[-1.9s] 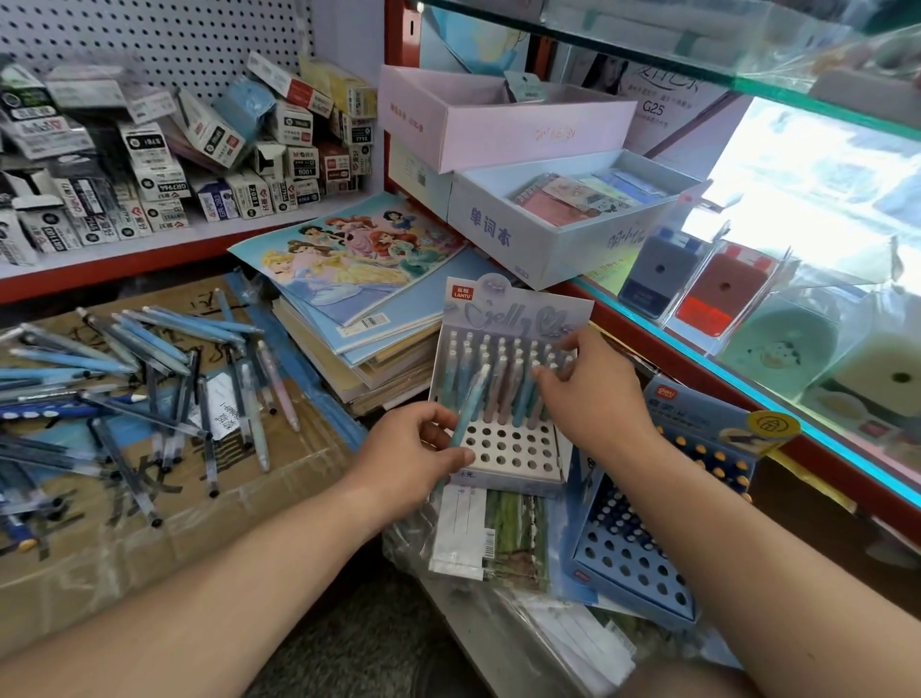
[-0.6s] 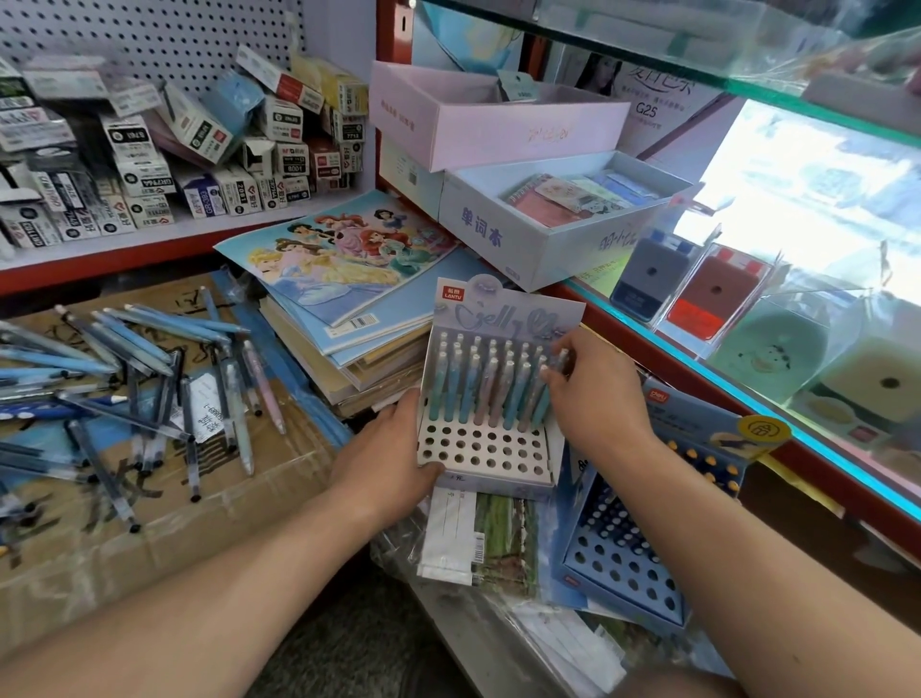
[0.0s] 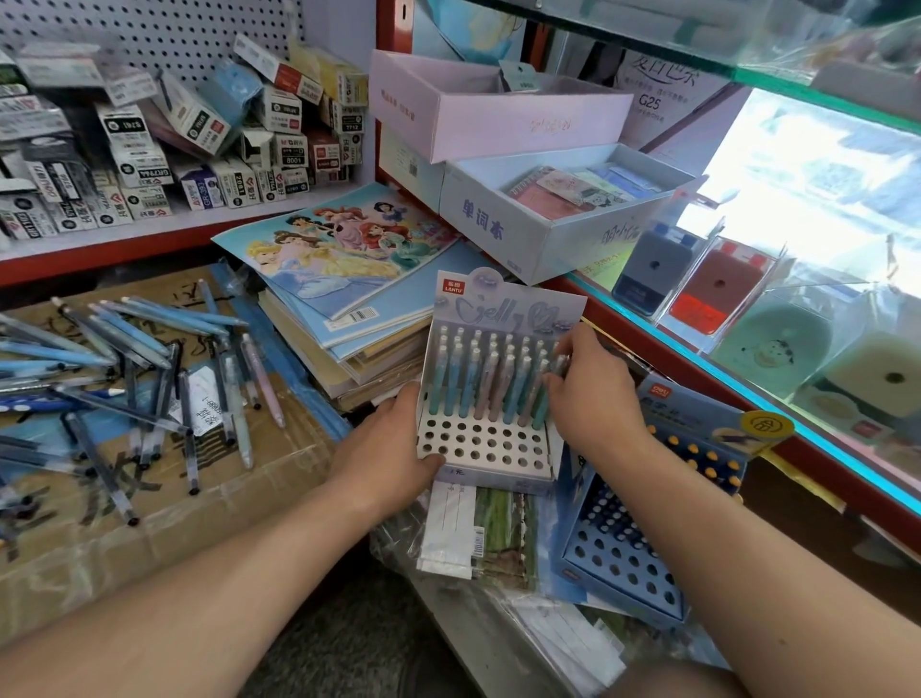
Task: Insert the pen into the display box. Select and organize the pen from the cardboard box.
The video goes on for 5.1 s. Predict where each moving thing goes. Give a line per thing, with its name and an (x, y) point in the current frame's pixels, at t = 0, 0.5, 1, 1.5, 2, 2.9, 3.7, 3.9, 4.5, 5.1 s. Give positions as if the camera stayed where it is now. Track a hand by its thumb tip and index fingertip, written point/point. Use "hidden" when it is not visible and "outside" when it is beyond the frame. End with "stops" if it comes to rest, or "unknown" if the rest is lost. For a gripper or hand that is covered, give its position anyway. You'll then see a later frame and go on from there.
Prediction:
left hand: (445, 455)/(430, 384) (449, 458)/(431, 383) (445, 458)/(433, 385) (444, 461)/(432, 386) (369, 409)/(322, 341) outside outside outside outside outside
right hand: (552, 368)/(552, 347) (557, 371)/(557, 348) (563, 369)/(559, 352) (557, 364)/(559, 348) (417, 367)/(432, 311) (6, 580)/outside outside outside outside outside

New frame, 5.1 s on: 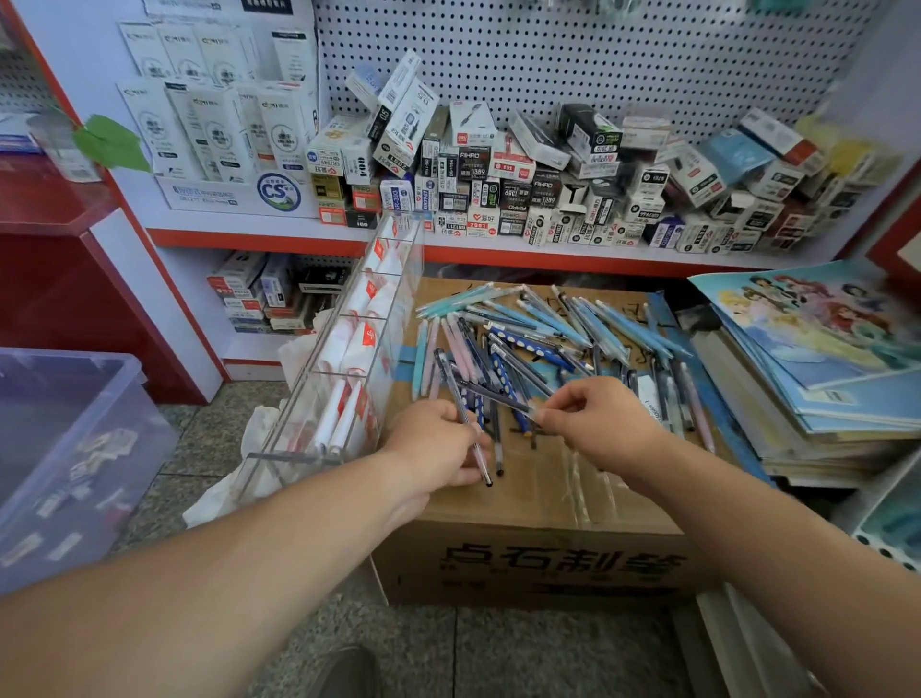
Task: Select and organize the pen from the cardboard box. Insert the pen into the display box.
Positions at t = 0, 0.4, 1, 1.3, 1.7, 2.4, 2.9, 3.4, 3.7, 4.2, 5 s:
bunch of black gel pens: (465, 419) (476, 409) (467, 416) (476, 415) (478, 410) (464, 423) (487, 423) (527, 420) (529, 408) (525, 408) (692, 450)
black gel pen: hidden hidden hidden hidden hidden hidden hidden hidden hidden (600, 372) (796, 455)
left hand: (470, 433)/(479, 429) (487, 410)/(488, 403) (486, 427)/(451, 399) (490, 422)/(458, 394) (498, 427)/(467, 405) (480, 444)/(471, 429) (512, 442)/(478, 409) (545, 440)/(533, 424) (556, 431)/(529, 409) (546, 432)/(529, 410) (709, 486)/(703, 459)
right hand: (537, 410)/(544, 422) (507, 441)/(514, 449) (519, 412)/(521, 410) (531, 426)/(534, 436) (488, 454)/(501, 451) (501, 446)/(516, 441) (537, 462)/(539, 456) (540, 450)/(547, 437) (568, 410)/(571, 415) (597, 392)/(606, 392) (793, 483)/(798, 472)

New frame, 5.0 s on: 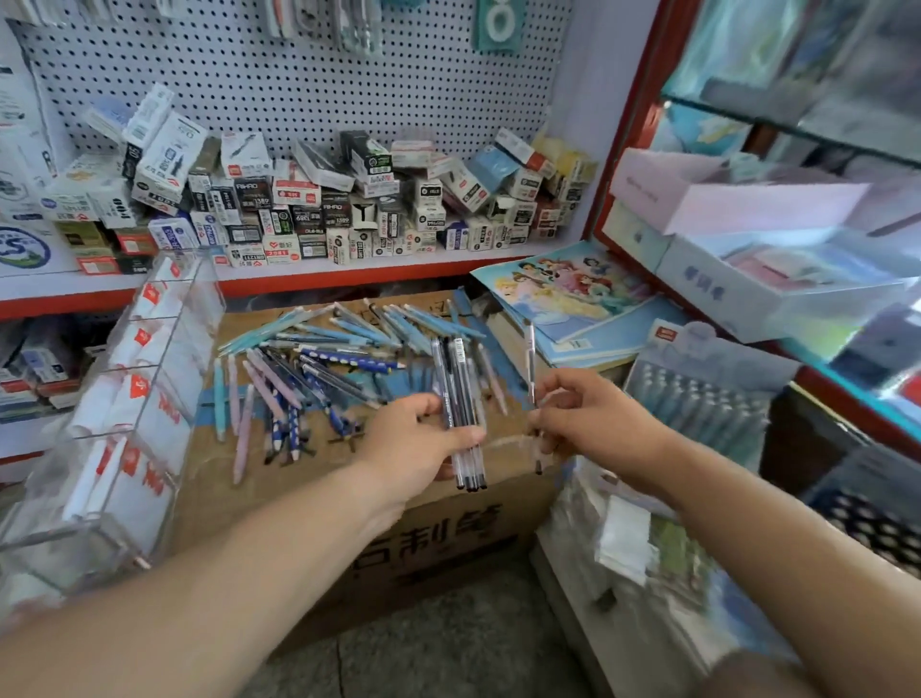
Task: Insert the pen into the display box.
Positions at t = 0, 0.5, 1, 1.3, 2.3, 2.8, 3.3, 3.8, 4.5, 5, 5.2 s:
bunch of black gel pens: (459, 413) (741, 464) outside outside outside outside outside outside outside outside outside
black gel pen: (532, 396) outside outside outside outside hidden hidden hidden hidden hidden hidden
left hand: (478, 438)/(465, 418) (768, 506)/(748, 473) outside outside outside outside outside outside outside outside outside
right hand: (536, 417)/(535, 408) outside outside outside outside outside outside outside outside outside outside

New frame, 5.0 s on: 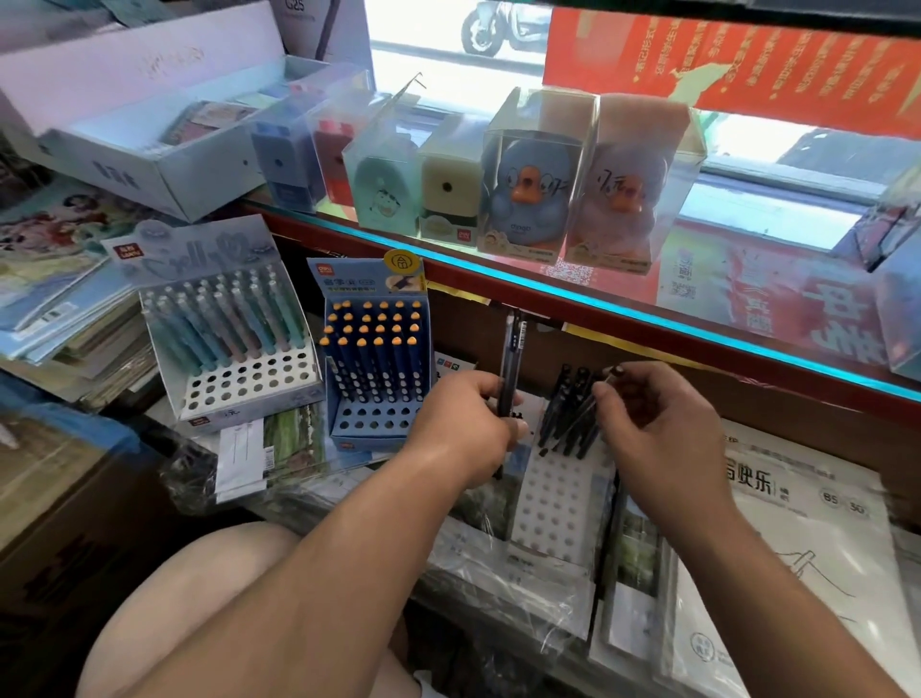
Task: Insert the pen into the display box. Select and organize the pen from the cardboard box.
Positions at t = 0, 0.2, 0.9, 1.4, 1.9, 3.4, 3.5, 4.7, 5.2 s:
bunch of black gel pens: (508, 381) (513, 385) (521, 387) (543, 399) (571, 408) (590, 415) (596, 417) (572, 426) (572, 426)
left hand: (525, 421)/(524, 401) (528, 427)/(527, 405) (536, 430)/(534, 409) (546, 456)/(555, 437) (568, 459)/(571, 438) (579, 451)/(592, 441) (589, 456)/(597, 443) (544, 492)/(534, 430) (525, 439)/(506, 394)
right hand: (597, 386)/(603, 377) (573, 403)/(579, 383) (559, 417)/(568, 381) (574, 399)/(572, 381) (614, 381)/(609, 379) (623, 365)/(621, 348) (625, 369)/(620, 349) (588, 433)/(588, 418) (568, 441)/(576, 399)

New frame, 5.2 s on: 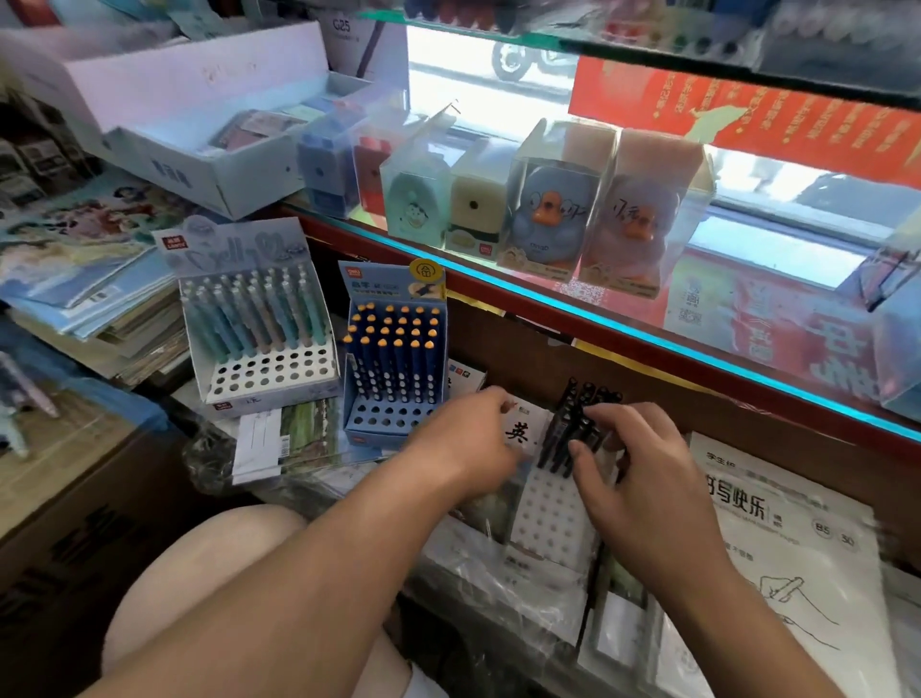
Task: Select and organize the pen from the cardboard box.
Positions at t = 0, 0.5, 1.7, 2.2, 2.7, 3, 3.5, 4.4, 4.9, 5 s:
left hand: (528, 443)/(514, 401) (99, 343)/(62, 310) outside outside outside outside outside outside outside outside
right hand: (569, 447)/(579, 409) (191, 420)/(155, 350) outside outside outside outside outside outside outside outside

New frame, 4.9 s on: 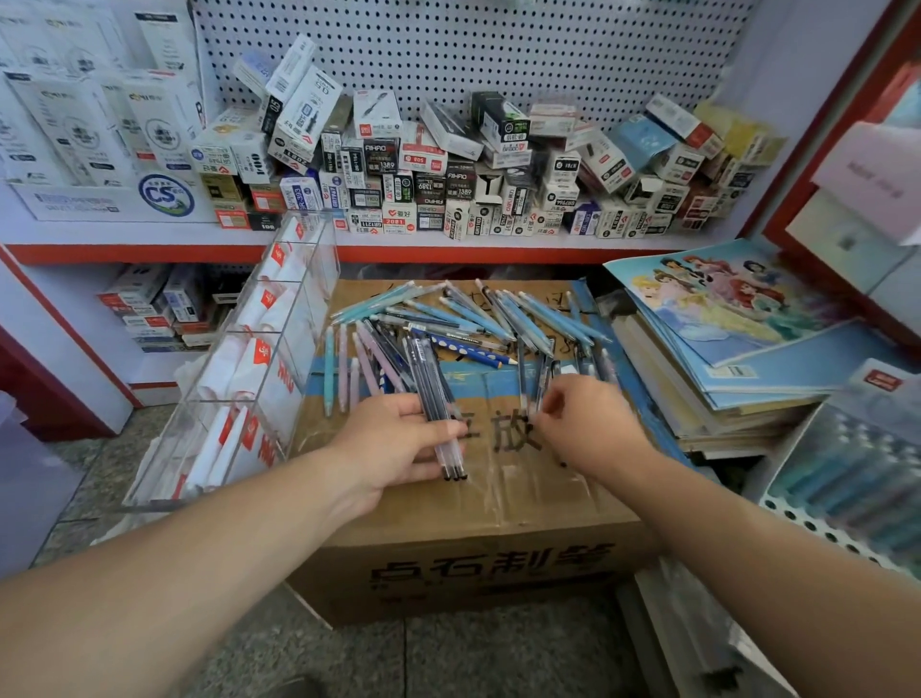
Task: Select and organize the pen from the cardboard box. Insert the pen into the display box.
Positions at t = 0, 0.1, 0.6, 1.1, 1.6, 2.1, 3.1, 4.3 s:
bunch of black gel pens: (436, 409) (441, 412) (456, 409) (448, 406) (449, 419) (454, 418) (468, 418) outside
left hand: (463, 430)/(461, 414) (466, 434)/(466, 417) (478, 428)/(485, 409) (476, 426)/(472, 407) (474, 441)/(471, 424) (481, 439)/(476, 423) (492, 440)/(489, 423) unknown
right hand: (534, 409)/(544, 416) (544, 426)/(566, 419) (500, 428)/(508, 413) (482, 408)/(489, 412) (529, 402)/(535, 411) (533, 398)/(544, 422) (563, 426)/(557, 434) unknown

